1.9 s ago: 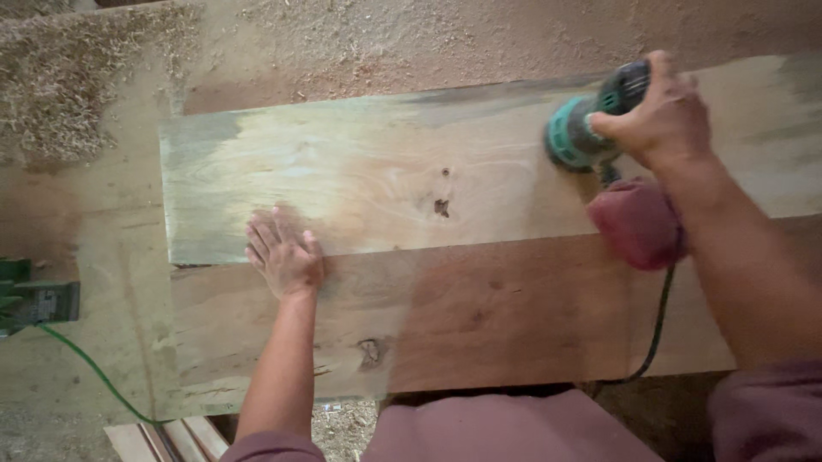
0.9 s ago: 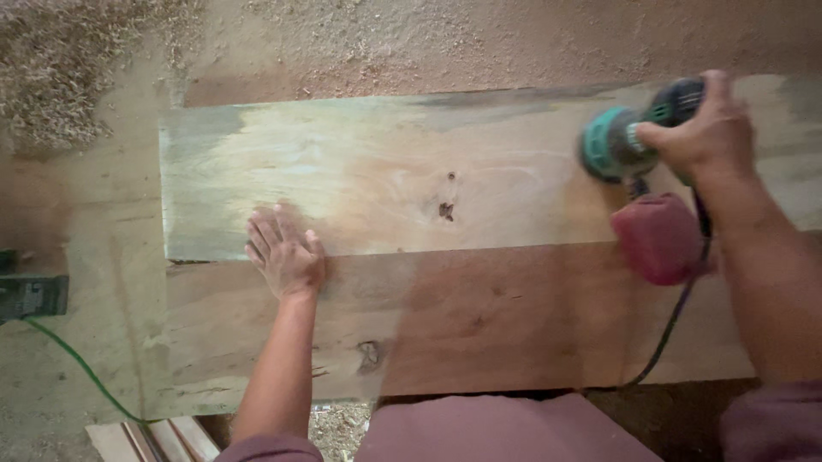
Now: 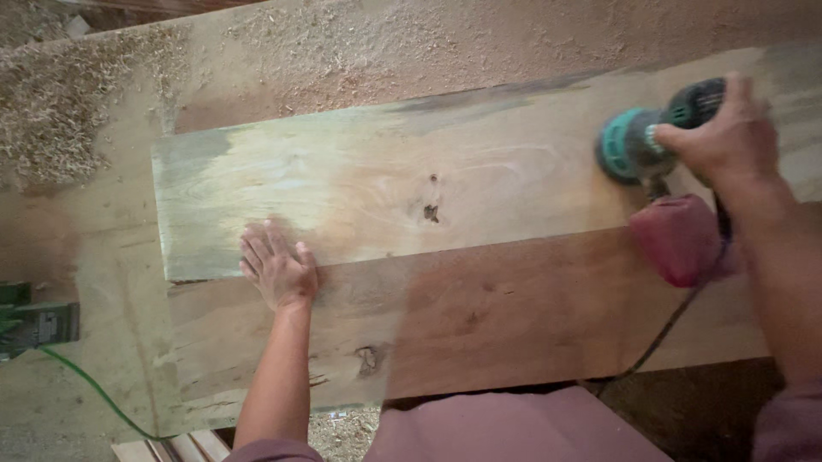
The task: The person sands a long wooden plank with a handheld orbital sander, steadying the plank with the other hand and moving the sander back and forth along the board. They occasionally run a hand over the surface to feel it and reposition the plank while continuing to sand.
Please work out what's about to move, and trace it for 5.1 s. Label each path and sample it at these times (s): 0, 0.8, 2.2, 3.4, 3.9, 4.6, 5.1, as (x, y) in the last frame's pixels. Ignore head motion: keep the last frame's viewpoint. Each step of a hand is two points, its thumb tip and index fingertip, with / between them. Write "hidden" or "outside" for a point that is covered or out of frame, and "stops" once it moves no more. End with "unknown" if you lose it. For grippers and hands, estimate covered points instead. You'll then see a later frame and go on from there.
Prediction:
teal and black corded orbital sander with red dust bag: (656, 139) (479, 194) (466, 236) (591, 229) (460, 241) (727, 216) outside
left hand: (302, 245)/(264, 221) (298, 237)/(261, 213) (294, 233)/(258, 209) (295, 234)/(259, 210) (286, 233)/(253, 210) (383, 240)/(360, 206) (572, 282)/(572, 235)
right hand: (659, 135)/(733, 85) (458, 205)/(489, 138) (448, 264)/(473, 190) (576, 241)/(639, 183) (436, 271)/(471, 200) (715, 225)/(789, 178) outside

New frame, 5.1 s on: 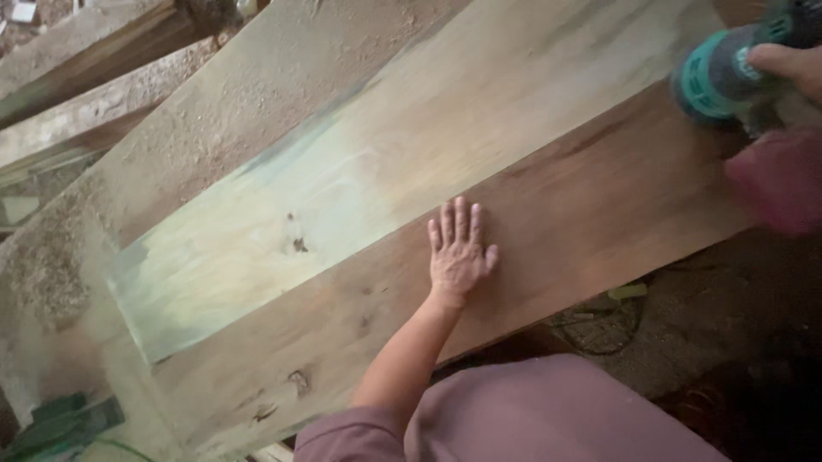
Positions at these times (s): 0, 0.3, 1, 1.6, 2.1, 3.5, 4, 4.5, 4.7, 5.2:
teal and black corded orbital sander with red dust bag: (742, 67) (635, 115) (421, 213) (267, 283) (184, 336) (356, 240) (488, 167) (708, 52) (747, 30) (566, 93)
left hand: (492, 246)/(471, 204) (488, 255)/(471, 215) (337, 324)/(307, 301) (258, 397)/(243, 392) (261, 394)/(247, 388) (356, 215)/(352, 206) (483, 153)/(480, 111) (354, 285)/(326, 264) (342, 303)/(313, 284) (367, 299)/(335, 281)

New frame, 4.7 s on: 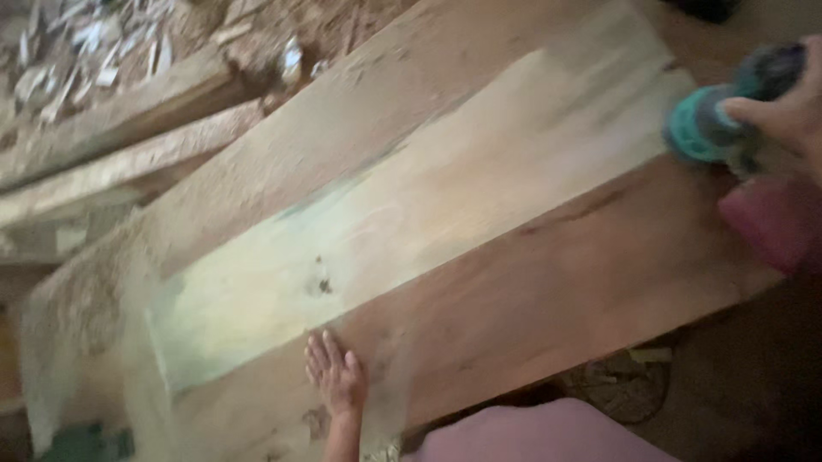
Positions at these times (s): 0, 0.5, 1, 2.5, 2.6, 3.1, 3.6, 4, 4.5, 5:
teal and black corded orbital sander with red dust bag: (730, 115) (568, 162) (355, 273) (184, 350) (174, 352) (194, 327) (185, 341) (281, 288) (404, 235) (453, 221)
left hand: (351, 352)/(324, 332) (376, 350)/(346, 330) (270, 411)/(237, 412) (260, 422)/(235, 423) (258, 425)/(233, 425) (406, 414)/(414, 396) outside outside (332, 433)/(332, 419) (285, 355)/(254, 342)
right hand: (708, 110)/(777, 44) (571, 166)/(602, 116) (359, 285)/(350, 228) (181, 364)/(164, 313) (170, 364)/(154, 313) (188, 337)/(171, 292) (181, 353)/(171, 304) (276, 298)/(280, 239) (396, 241)/(422, 182) (432, 215)/(447, 202)

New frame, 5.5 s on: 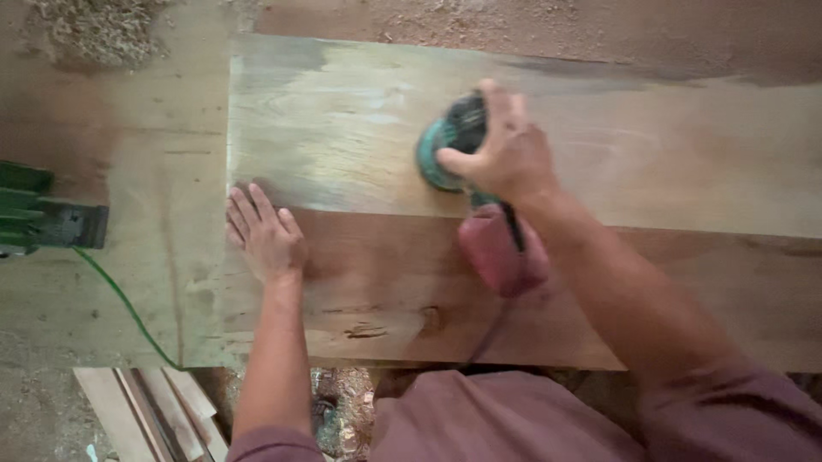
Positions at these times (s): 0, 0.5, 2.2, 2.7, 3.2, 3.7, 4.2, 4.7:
teal and black corded orbital sander with red dust bag: (462, 144) (403, 150) hidden outside (681, 128) (494, 96) (307, 97) (274, 51)
left hand: (284, 211)/(250, 186) (276, 207)/(237, 186) (405, 174)/(370, 139) (418, 177)/(381, 142) (429, 183)/(395, 148) (272, 200)/(233, 190) (284, 200)/(258, 193) (294, 202)/(262, 193)
right hand: (444, 160)/(484, 86) (384, 175)/(409, 99) unknown

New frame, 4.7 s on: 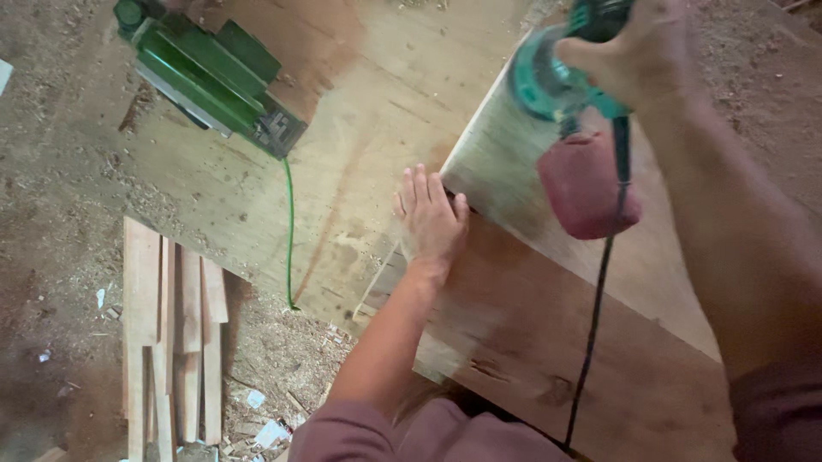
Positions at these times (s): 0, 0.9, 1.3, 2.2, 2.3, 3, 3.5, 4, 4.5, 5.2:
teal and black corded orbital sander with red dust bag: (573, 62) (660, 95) (751, 166) (745, 192) (749, 195) (808, 221) outside (779, 189) (692, 141) (706, 179)
left hand: (460, 198)/(433, 172) (444, 191)/(415, 165) (426, 183)/(399, 156) (419, 172)/(389, 148) (420, 172)/(390, 147) (562, 178)/(562, 127) (633, 194)/(638, 142) (569, 165)/(578, 121) (519, 133)/(504, 94) (547, 153)/(536, 105)
right hand: (560, 55)/outside (664, 80)/(714, 44) (754, 155)/outside (721, 185)/outside (723, 187)/outside (798, 211)/outside outside (762, 185)/outside (673, 140)/(774, 77) (699, 197)/(786, 122)

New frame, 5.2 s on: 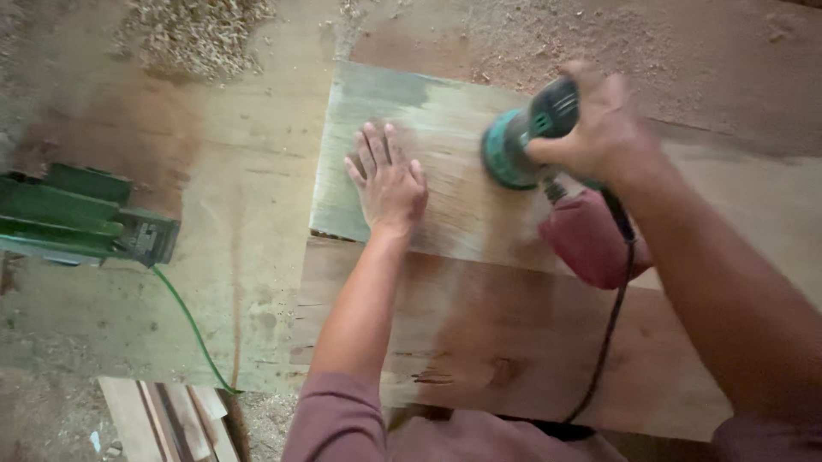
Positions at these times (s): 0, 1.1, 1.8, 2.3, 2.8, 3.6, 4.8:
teal and black corded orbital sander with red dust bag: (533, 139) (556, 137) (587, 147) (491, 131) (529, 147) (663, 185) (377, 109)
left hand: (415, 162)/(385, 126) (361, 117)/(333, 88) (361, 117)/(331, 88) (343, 109)/(317, 83) (350, 103)/(321, 84) (505, 190)/(506, 148) (393, 12)/(388, 11)
right hand: (533, 157)/(568, 68) (563, 142)/(612, 73) (592, 156)/(647, 90) (493, 140)/(533, 63) (525, 163)/(573, 87) (668, 183)/(748, 138) (350, 88)/(367, 30)

